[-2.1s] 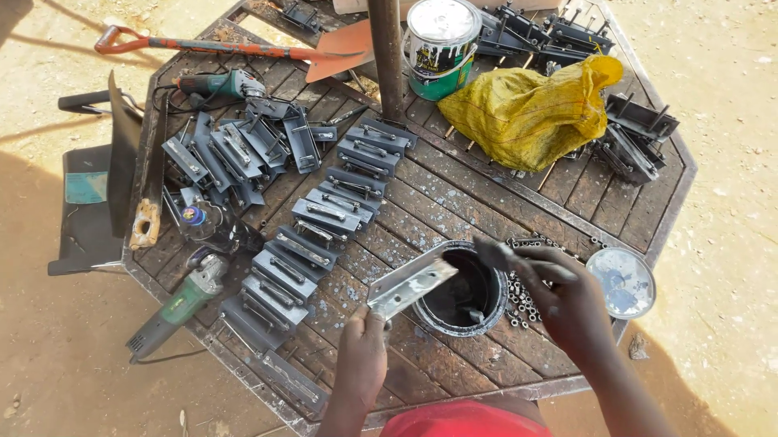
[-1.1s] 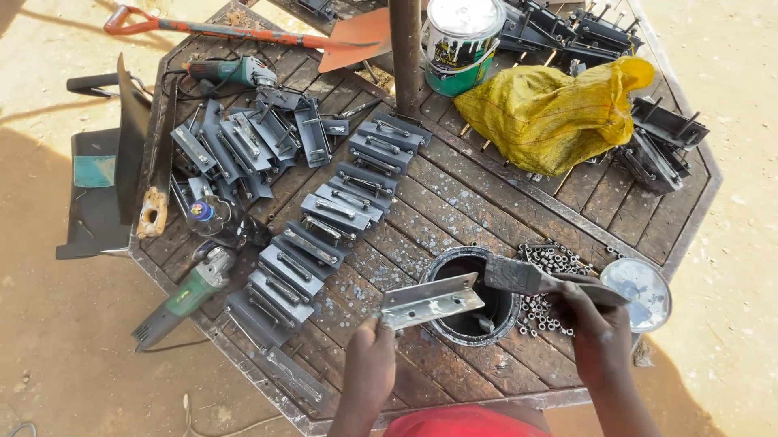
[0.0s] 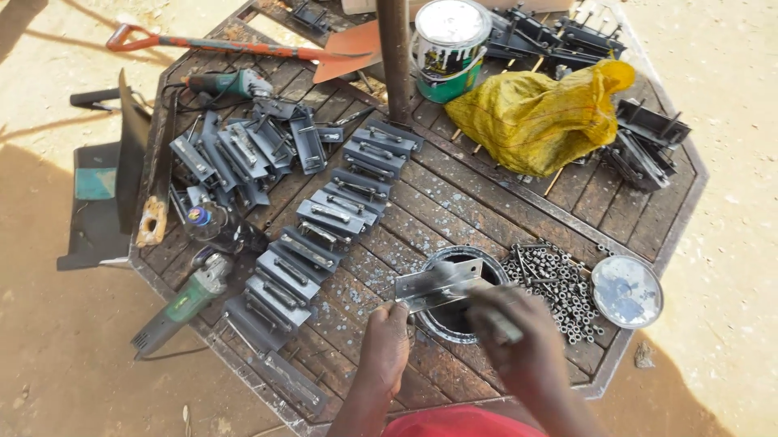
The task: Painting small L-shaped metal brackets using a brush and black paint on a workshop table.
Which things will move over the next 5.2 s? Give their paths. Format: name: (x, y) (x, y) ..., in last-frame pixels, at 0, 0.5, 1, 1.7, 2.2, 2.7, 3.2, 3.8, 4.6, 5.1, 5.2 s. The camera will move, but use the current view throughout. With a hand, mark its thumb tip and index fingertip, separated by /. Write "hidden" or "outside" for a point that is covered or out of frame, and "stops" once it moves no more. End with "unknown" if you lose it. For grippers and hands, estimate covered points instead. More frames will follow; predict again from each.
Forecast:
L-shaped metal bracket with holes: (439, 285) (426, 300) (407, 328) (417, 328) (410, 325) (401, 328) (414, 326) (418, 334) (427, 332) stops
paintbrush: (477, 303) (520, 280) (483, 305) (497, 297) (448, 324) (415, 325) (441, 314) (458, 315) (476, 307) (508, 292) (509, 288)
left hand: (399, 303)/(405, 323) (386, 321)/(393, 336) (370, 348)/(374, 366) (376, 345)/(370, 340) (378, 344)/(385, 360) (390, 339)/(396, 362) (383, 348)/(395, 360) (389, 358)/(398, 370) (393, 352)/(404, 372) (391, 348)/(402, 358) (392, 347)/(401, 360)
right hand: (471, 316)/(466, 301) (524, 289)/(518, 276) (493, 314)/(483, 303) (506, 298)/(499, 298) (443, 337)/(421, 326) (412, 335)/(403, 328) (446, 306)/(445, 317) (466, 301)/(462, 323) (485, 295)/(487, 315) (511, 281)/(514, 297) (515, 275)/(517, 299)

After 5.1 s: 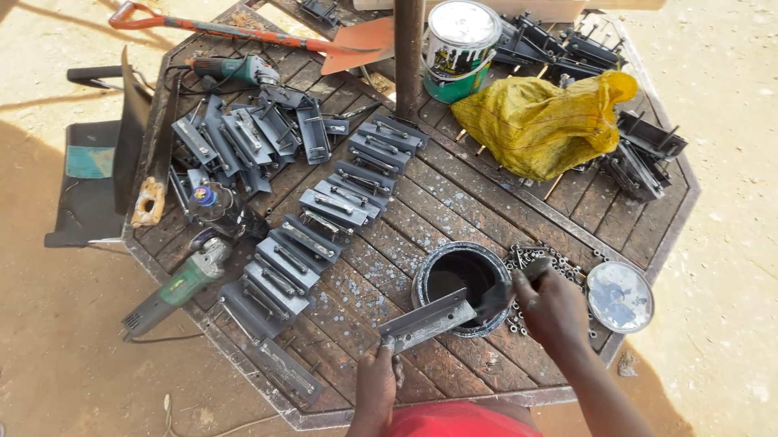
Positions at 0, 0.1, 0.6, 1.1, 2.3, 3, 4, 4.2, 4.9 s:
L-shaped metal bracket with holes: (427, 322) (426, 320) (421, 316) (427, 308) (433, 275) (454, 287) (486, 293) (503, 288) (554, 285)
paintbrush: (512, 288) (513, 283) (494, 286) (498, 287) (506, 296) (507, 324) (544, 273) (550, 271) (607, 264)
left hand: (391, 340)/(401, 350) (392, 339)/(401, 352) (383, 333)/(389, 347) (398, 328)/(406, 320) (399, 299)/(389, 291) (416, 296)/(403, 287) (449, 301)/(459, 316) (469, 299)/(479, 312) (519, 295)/(530, 316)
right hand: (515, 277)/(517, 293) (520, 271)/(520, 295) (511, 291)/(498, 292) (508, 281)/(500, 283) (514, 312)/(498, 298) (496, 328)/(473, 314) (567, 282)/(546, 270) (570, 280)/(550, 270) (628, 264)/(602, 258)

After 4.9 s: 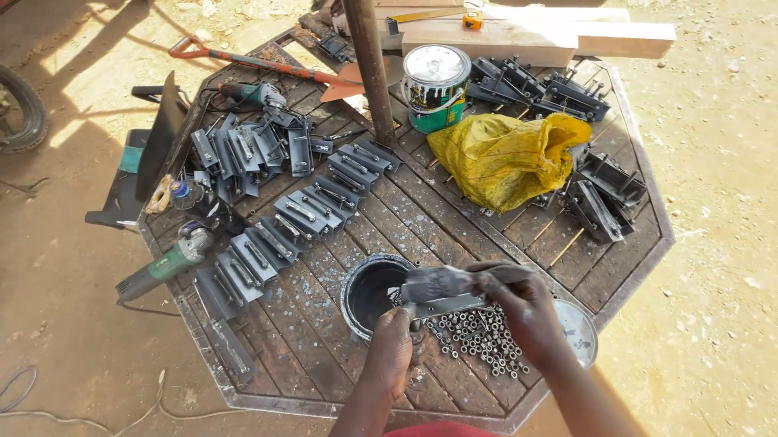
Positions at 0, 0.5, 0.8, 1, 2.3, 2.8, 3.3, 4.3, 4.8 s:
L-shaped metal bracket with holes: (442, 300) (433, 288) (431, 295) (445, 310) (381, 280) (395, 262) (388, 261) (340, 288) (380, 289)
paintbrush: (466, 280) (482, 277) (549, 261) (552, 260) (525, 286) (462, 280) (480, 261) (394, 283) (389, 273)
left hand: (410, 305)/(414, 325) (400, 300)/(414, 308) (397, 316)/(402, 326) (400, 331)/(402, 325) (371, 322)/(371, 333) (385, 315)/(382, 331) (382, 314)/(378, 333) (326, 327)/(337, 350) (350, 315)/(367, 332)
right hand: (479, 281)/(466, 275) (499, 281)/(484, 273) (554, 260)/(550, 267) (570, 249)/(558, 263) (533, 297)/(525, 287) (478, 289)/(464, 281) (503, 275)/(491, 260) (424, 313)/(396, 301) (367, 322)/(364, 312)

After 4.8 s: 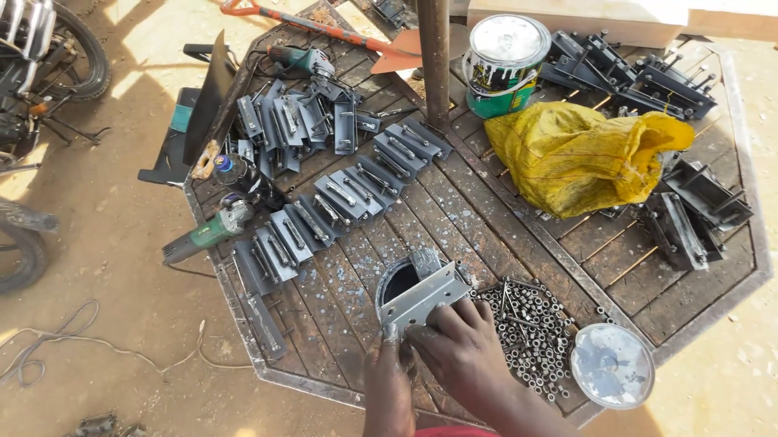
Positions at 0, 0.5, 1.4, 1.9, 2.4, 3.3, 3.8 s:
L-shaped metal bracket with holes: (424, 300) (415, 308) (435, 338) (416, 334) (431, 330) (434, 343) (430, 344)
square metal U-bolt: hidden hidden hidden hidden (516, 304) (448, 353) (443, 352)
left hand: (389, 324)/(406, 345) (390, 322)/(400, 325) (414, 336)/(408, 325) (379, 322)/(378, 329) (388, 314)/(389, 319) (395, 320)/(391, 337) (395, 323)/(395, 331)
right hand: (409, 341)/(407, 330) (407, 343)/(416, 345) (491, 279)/(476, 265) (502, 306)/(510, 316) (537, 334)/(515, 319) (500, 386)/(479, 367) (487, 379)/(463, 348)

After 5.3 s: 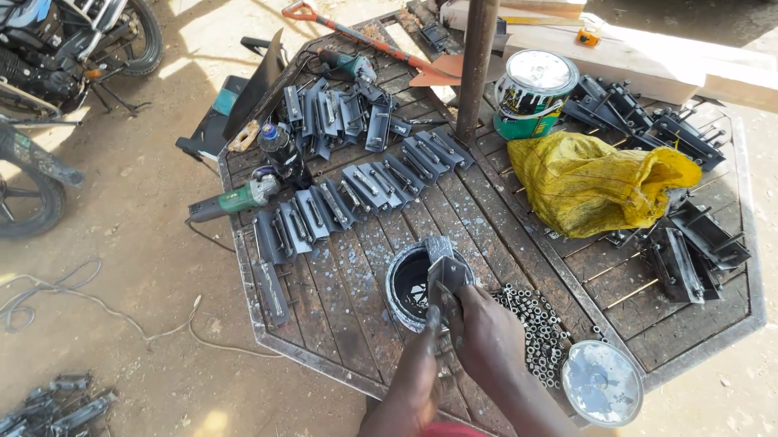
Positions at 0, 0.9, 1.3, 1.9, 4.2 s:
L-shaped metal bracket with holes: (446, 286) (389, 327) (390, 339) (407, 339) (426, 319)
paintbrush: (440, 250) (445, 278) (447, 278) (474, 265) (472, 314)
left hand: (432, 305)/(461, 320) (391, 337)/(368, 338) (389, 335)/(351, 360) (414, 331)/(371, 329) (437, 306)/(387, 309)
right hand: (453, 304)/(457, 311) (455, 325)/(471, 315) (453, 322)/(463, 306) (488, 274)/(485, 265) (478, 324)/(477, 316)

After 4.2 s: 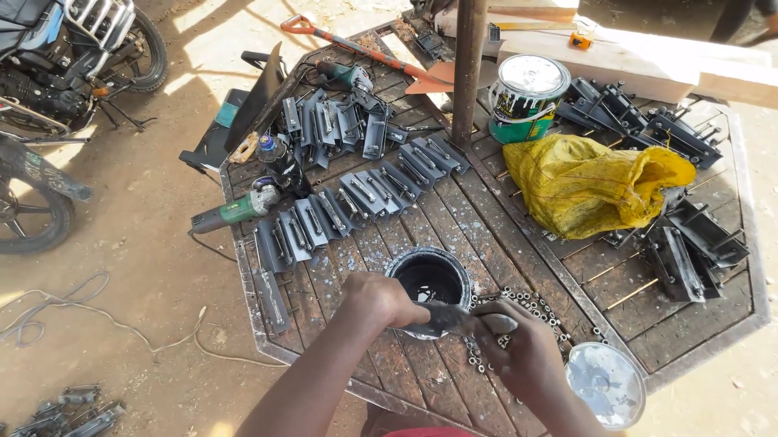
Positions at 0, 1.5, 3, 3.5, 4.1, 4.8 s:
L-shaped metal bracket with holes: (423, 325) (419, 281) (413, 311) (401, 333) (381, 357) (406, 339)
paintbrush: (468, 319) (524, 330) (552, 339) (464, 290) (446, 279) (446, 279)
square metal U-bolt: hidden (431, 280) (416, 296) (380, 338) (364, 363) (386, 342)
left hand: (433, 312)/(385, 316) (436, 338)/(392, 260) (420, 325)/(387, 286) (365, 315)/(406, 351) (345, 337)/(400, 371) (372, 323)/(417, 354)
right hand: (474, 329)/(473, 321) (538, 332)/(538, 338) (569, 334)/(560, 344) (474, 318)/(461, 289) (501, 328)/(513, 317) (525, 334)/(522, 332)

